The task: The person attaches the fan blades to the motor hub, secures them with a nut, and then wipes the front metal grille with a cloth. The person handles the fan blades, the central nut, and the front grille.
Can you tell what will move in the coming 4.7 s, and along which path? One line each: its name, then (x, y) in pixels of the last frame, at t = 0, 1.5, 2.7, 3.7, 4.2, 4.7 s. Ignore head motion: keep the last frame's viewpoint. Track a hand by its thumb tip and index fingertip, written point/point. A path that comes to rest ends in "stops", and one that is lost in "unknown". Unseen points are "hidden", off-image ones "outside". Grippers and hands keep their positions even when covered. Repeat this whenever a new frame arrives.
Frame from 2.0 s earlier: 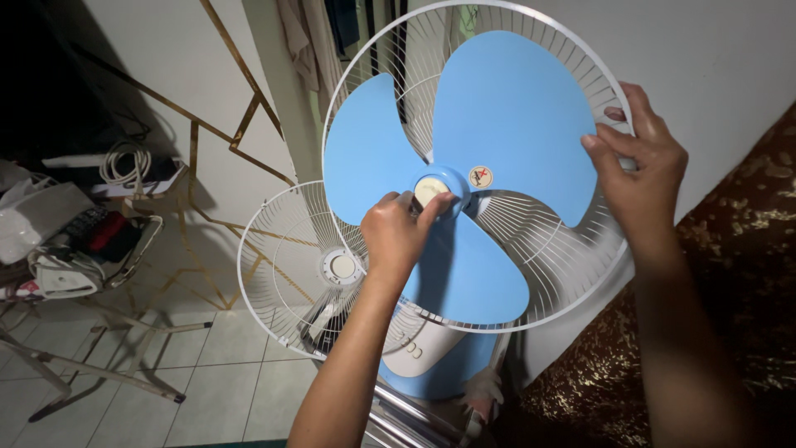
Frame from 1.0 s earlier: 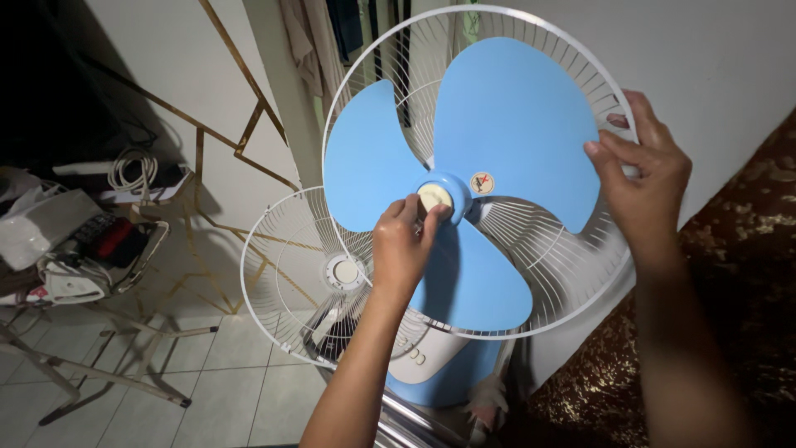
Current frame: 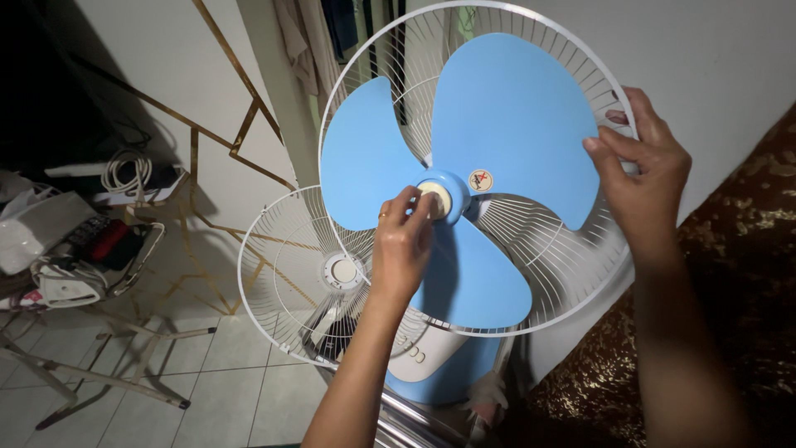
left hand: (425, 223)/(430, 193) (427, 220)/(435, 188) (426, 222)/(437, 192) (429, 216)/(431, 191) (438, 229)/(442, 210) (438, 203)/(414, 213)

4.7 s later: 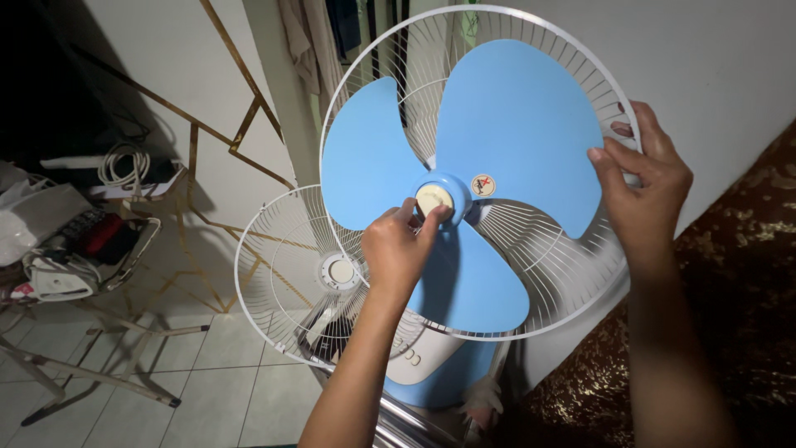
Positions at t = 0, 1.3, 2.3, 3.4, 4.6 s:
left hand: (442, 206)/(418, 215) (436, 216)/(423, 196) (452, 215)/(417, 215) (444, 201)/(417, 218) (447, 224)/(415, 189)

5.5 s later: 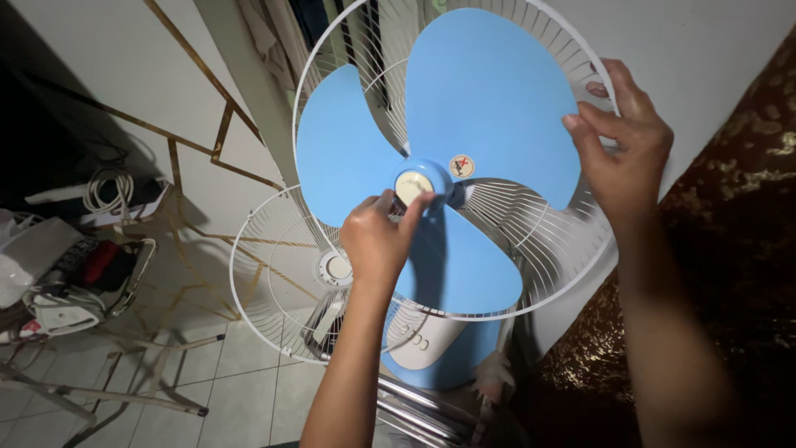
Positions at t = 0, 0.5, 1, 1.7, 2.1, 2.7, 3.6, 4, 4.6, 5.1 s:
left hand: (427, 197)/(393, 205) (419, 202)/(406, 180) (431, 207)/(392, 178) (432, 205)/(406, 196) (434, 217)/(398, 184) (432, 226)/(402, 179) (431, 220)/(391, 167) (429, 226)/(390, 171) (418, 216)/(425, 184) (425, 208)/(420, 177)

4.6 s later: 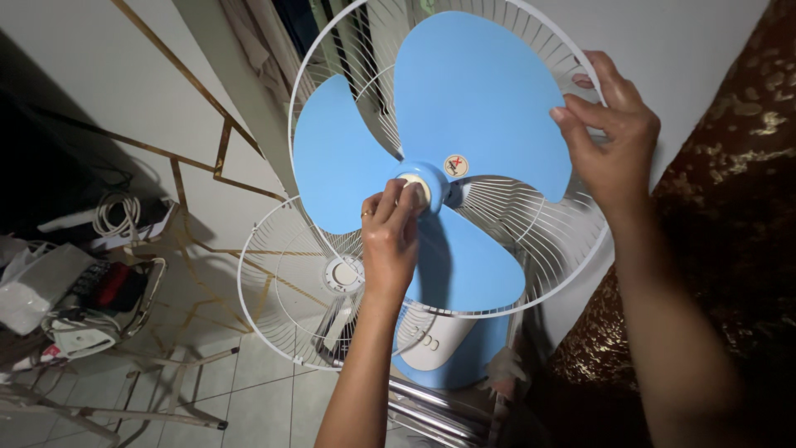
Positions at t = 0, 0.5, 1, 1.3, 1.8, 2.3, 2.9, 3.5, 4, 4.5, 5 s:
cream plastic blade nut: (413, 193) (411, 194) (413, 192) (411, 195) (407, 190) (410, 194) (413, 196) (420, 192) (420, 192) (422, 188) (433, 179)
left hand: (410, 218)/(412, 187) (415, 210)/(406, 180) (412, 204)/(408, 194) (415, 211)/(404, 184) (419, 198)/(393, 185) (403, 224)/(409, 190) (416, 206)/(398, 185) (405, 224)/(421, 188) (413, 222)/(417, 186) (426, 231)/(414, 202) (380, 272)/(361, 248)
right hand: (554, 114)/(561, 100) (558, 116)/(562, 98) (553, 113)/(558, 99) (549, 116)/(553, 97) (552, 112)/(555, 99) (553, 114)/(557, 97) (557, 114)/(554, 98) (563, 109)/(556, 87) (561, 103)/(556, 84) (582, 107)/(579, 91) (521, 226)/(511, 226)

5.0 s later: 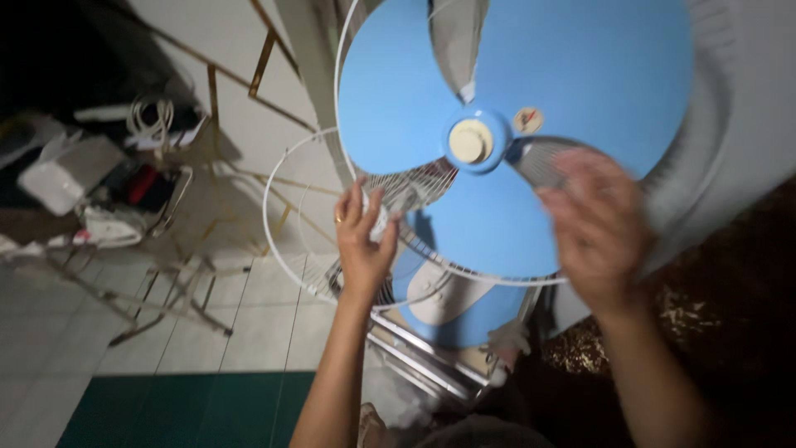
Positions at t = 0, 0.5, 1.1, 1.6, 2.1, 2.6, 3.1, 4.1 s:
white wire front fan grille: (364, 218) (364, 218) (364, 218) (337, 208) (331, 221) (331, 221) (316, 213) (314, 207)
small pinkish cloth: (507, 343) (495, 349) (487, 352) (444, 334) (345, 227) (312, 216) (260, 189) (398, 262)
left hand: (395, 217)/(382, 188) (332, 228)/(314, 200) (268, 219)/(234, 204) (270, 223)/(263, 211) (253, 223)/(261, 219) (248, 225)/(260, 219) (244, 199)/(249, 190) (248, 192)/(248, 176)
right hand: (554, 198)/(545, 195) (414, 307)/(414, 308) (480, 347)/(477, 334) (444, 307)/(446, 302) (361, 221)/(361, 218) (322, 238)/(315, 222) (265, 232)/(255, 214) (388, 277)/(385, 267)

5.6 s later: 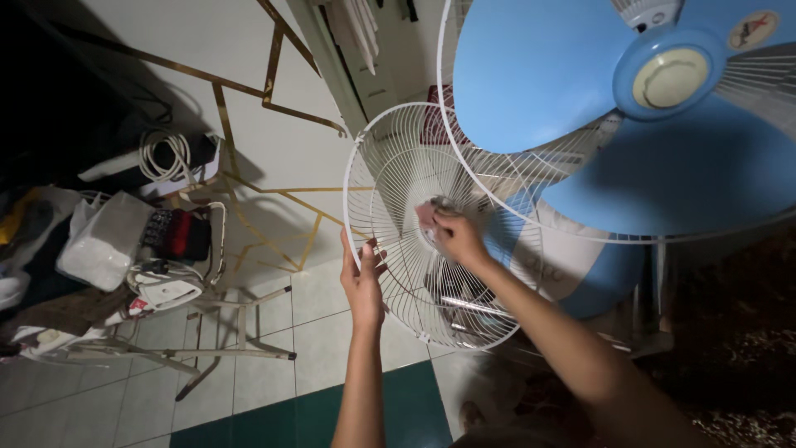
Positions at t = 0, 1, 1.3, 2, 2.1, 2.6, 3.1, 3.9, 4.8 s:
white wire front fan grille: (442, 225) (423, 231) (418, 231) (427, 230) stops
small pinkish cloth: (432, 215) (373, 189) (406, 180) (379, 176) (376, 190) (423, 149) (480, 198) (431, 126) (389, 235)
left hand: (368, 247)/(345, 229) (365, 256)/(346, 233) (365, 257)/(341, 233) (377, 256)/(354, 228) (375, 257)/(354, 229) (380, 260)/(353, 229) (375, 254)/(348, 228) (376, 255)/(352, 226) (377, 231)/(356, 206)
right hand: (435, 226)/(430, 214) (384, 220)/(371, 194) (416, 201)/(403, 182) (368, 200)/(361, 171) (365, 238)/(365, 202) (411, 175)/(411, 155) (460, 212)/(471, 192) (423, 129)/(423, 126) (390, 276)/(373, 260)

